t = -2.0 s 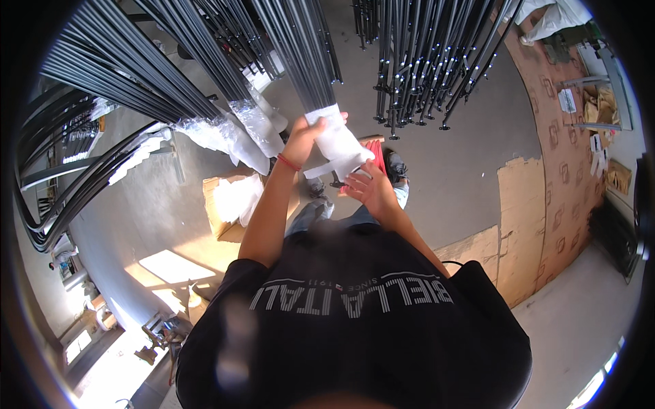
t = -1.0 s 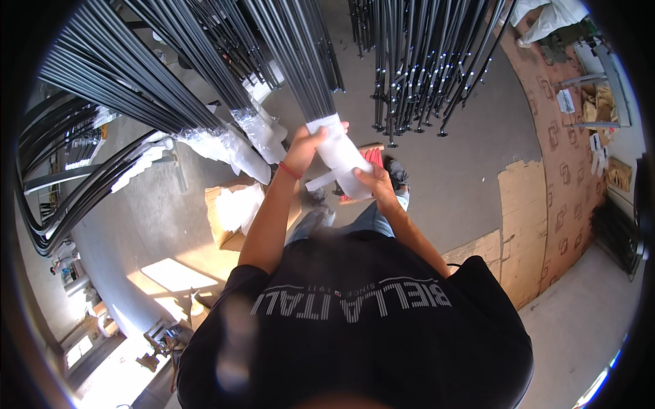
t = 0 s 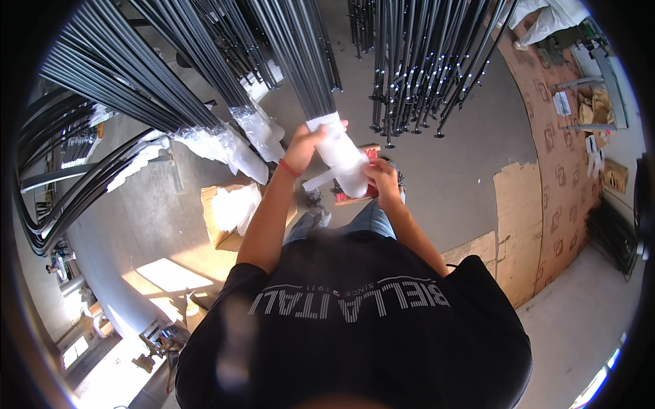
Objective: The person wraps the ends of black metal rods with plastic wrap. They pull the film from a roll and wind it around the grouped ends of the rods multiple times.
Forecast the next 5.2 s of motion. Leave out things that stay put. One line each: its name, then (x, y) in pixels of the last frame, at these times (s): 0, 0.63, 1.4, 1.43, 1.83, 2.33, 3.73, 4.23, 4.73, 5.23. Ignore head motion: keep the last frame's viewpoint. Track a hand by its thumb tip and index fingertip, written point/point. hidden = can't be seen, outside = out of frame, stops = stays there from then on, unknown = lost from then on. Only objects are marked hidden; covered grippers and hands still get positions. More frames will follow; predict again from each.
bundle of black metal rods with white-wrapped end: (307, 77) (305, 75) (303, 73) (303, 73) (291, 75) (291, 74) (304, 88) (305, 86) (290, 89) (286, 87)
left hand: (325, 125)/(337, 120) (323, 125)/(336, 119) (330, 138)/(334, 120) (331, 141)/(334, 121) (326, 142)/(326, 121) (326, 140)/(327, 121) (324, 133)/(326, 123) (326, 132)/(327, 122) (322, 135)/(319, 120) (321, 135)/(316, 116)
right hand: (365, 167)/(366, 162) (364, 168)/(364, 168) (351, 153)/(357, 152) (349, 151)/(357, 151) (340, 146)/(351, 146) (340, 150)/(354, 148) (330, 139)/(333, 124) (366, 138)/(363, 131) (324, 129)/(327, 118) (311, 122)/(311, 108)

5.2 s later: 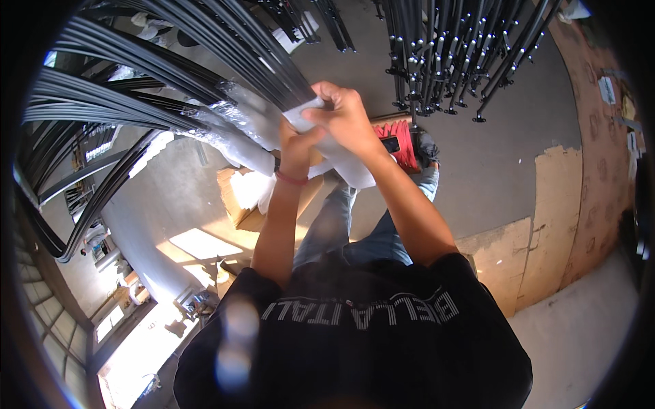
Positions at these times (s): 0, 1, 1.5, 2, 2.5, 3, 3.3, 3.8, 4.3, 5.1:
bundle of black metal rods with white-wrapped end: (269, 74) (238, 107) (299, 34) (274, 18) (282, 9) (298, 16) (301, 24) (291, 38) (295, 33) (300, 33)
roll of clear plastic wrap: (386, 165) (379, 162) (361, 198) (335, 146) (323, 141) (300, 156) (283, 166) (340, 180) (337, 180) (360, 163)
left hand: (320, 128)/(314, 102) (261, 137)/(256, 119) (319, 115)/(319, 115) (313, 137)/(327, 98) (326, 146)/(333, 102) (352, 148)/(338, 98) (352, 144)/(337, 98) (313, 119)/(332, 107) (329, 125)/(336, 120) (301, 121)/(313, 124)
right hand: (306, 113)/(305, 94) (380, 168)/(391, 150) (427, 146)/(381, 143) (378, 79)/(382, 106) (374, 93)/(355, 129) (356, 129)/(389, 99) (322, 153)/(357, 96) (415, 121)/(374, 107) (392, 123)/(368, 116) (379, 119)/(420, 82)

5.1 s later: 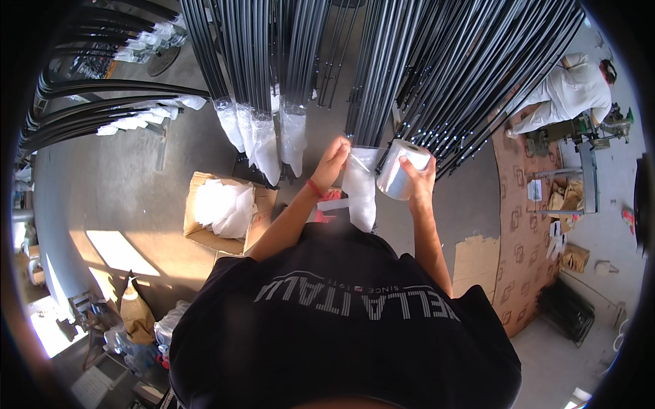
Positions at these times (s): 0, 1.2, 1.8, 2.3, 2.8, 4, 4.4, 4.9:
bundle of black metal rods with white-wrapped end: (377, 97) (386, 97) (389, 94) (388, 99) (380, 100) (387, 110) (386, 105) (386, 102)
roll of clear plastic wrap: (402, 170) (388, 177) (398, 150) (396, 141) (335, 139) (344, 137) stops
left hand: (346, 146)/(349, 152) (347, 142)/(351, 146) (367, 150)/(373, 146) (366, 162)/(372, 169) (356, 158)/(361, 161) (365, 156)/(359, 143) (362, 158)/(355, 143) (366, 149)/(371, 144)
right hand: (403, 158)/(420, 150) (383, 164)/(417, 159) (386, 148)/(407, 132) (384, 146)/(394, 123) (354, 122)/(337, 115) (368, 119)/(353, 119) (367, 117)/(352, 119) (361, 120)/(344, 117)

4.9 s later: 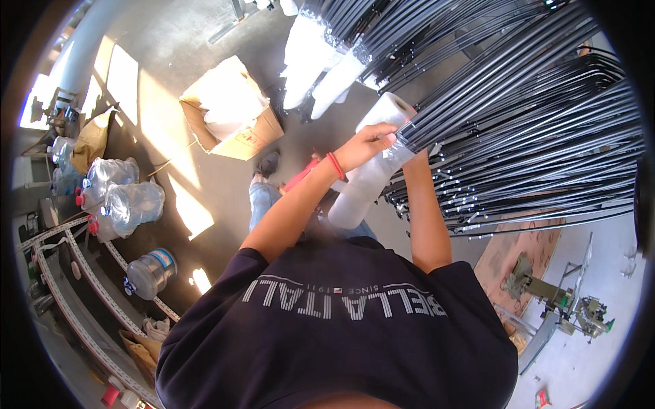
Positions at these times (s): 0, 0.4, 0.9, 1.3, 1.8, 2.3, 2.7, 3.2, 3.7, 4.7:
bundle of black metal rods with white-wrapped end: (450, 107) (462, 93) (457, 94) (460, 91) (460, 91) (463, 86) (467, 90) (479, 106) (471, 114) (464, 104)
roll of clear plastic wrap: (386, 117) (376, 102) (364, 103) (356, 107) (355, 120) (356, 128) (415, 165) (424, 170) (434, 192) (427, 183)
left hand: (395, 137)/(403, 139) (398, 132)/(396, 143) (395, 133)/(391, 136) (344, 140)/(324, 109) (348, 137)/(368, 98) (351, 155)/(367, 107) (399, 195)/(423, 143) (409, 178)/(414, 138) (429, 145)/(430, 153) (423, 127)/(418, 143)
right hand: (410, 115)/(397, 103) (392, 112)/(392, 88) (382, 105)/(373, 75) (384, 112)/(370, 80) (402, 106)/(367, 85) (390, 129)/(389, 119) (438, 155)/(411, 133) (430, 175)/(437, 162) (463, 194)/(449, 179) (430, 170)/(451, 164)

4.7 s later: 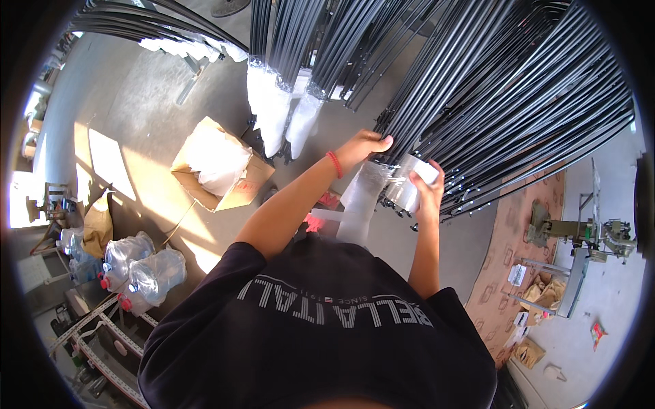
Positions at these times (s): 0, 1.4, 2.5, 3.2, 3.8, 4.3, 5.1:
bundle of black metal rods with white-wrapped end: (420, 105) (409, 95) (411, 105) (411, 105) (415, 119) (389, 109) (386, 105)
roll of clear plastic wrap: (410, 184) (338, 138) (363, 185) (411, 201) (408, 186) (375, 168) (373, 146)
left hand: (390, 139)/(391, 153) (330, 153)/(341, 119) (349, 211)/(366, 159) (402, 216)/(401, 177) (380, 153)/(370, 169) (354, 139)/(360, 155) (354, 135)/(356, 154)
right hand: (409, 173)/(428, 159) (373, 125)/(354, 117) (399, 180)/(386, 167) (404, 200)/(426, 202) (419, 179)/(417, 172) (379, 162)/(383, 152) (360, 159)/(383, 130)

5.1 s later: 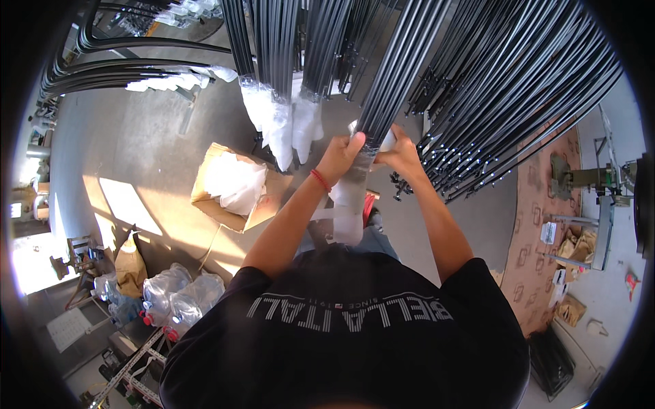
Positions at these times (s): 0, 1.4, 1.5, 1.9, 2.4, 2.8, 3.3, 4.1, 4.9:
bundle of black metal rods with white-wrapped end: (386, 97) (398, 116) (401, 116) (406, 119) (402, 119) (382, 107) (388, 107) stops
roll of clear plastic wrap: (383, 140) (417, 166) (416, 176) (415, 166) (420, 162) (406, 214) (393, 213) (372, 219) (334, 228)
left hand: (362, 135)/(368, 152) (380, 127)/(395, 140) (380, 126)/(394, 147) (385, 129)/(398, 143) (383, 125)/(395, 140) (362, 143)/(369, 137) (354, 162)/(361, 142) (338, 157)/(339, 145) (330, 224)/(332, 224)
right hand: (373, 156)/(389, 120) (438, 184)/(411, 156) (435, 191)/(411, 164) (431, 183)/(414, 156) (440, 176)/(414, 157) (419, 223)/(406, 214) (403, 221)/(395, 212) (380, 221)/(378, 216) (345, 219)/(339, 226)

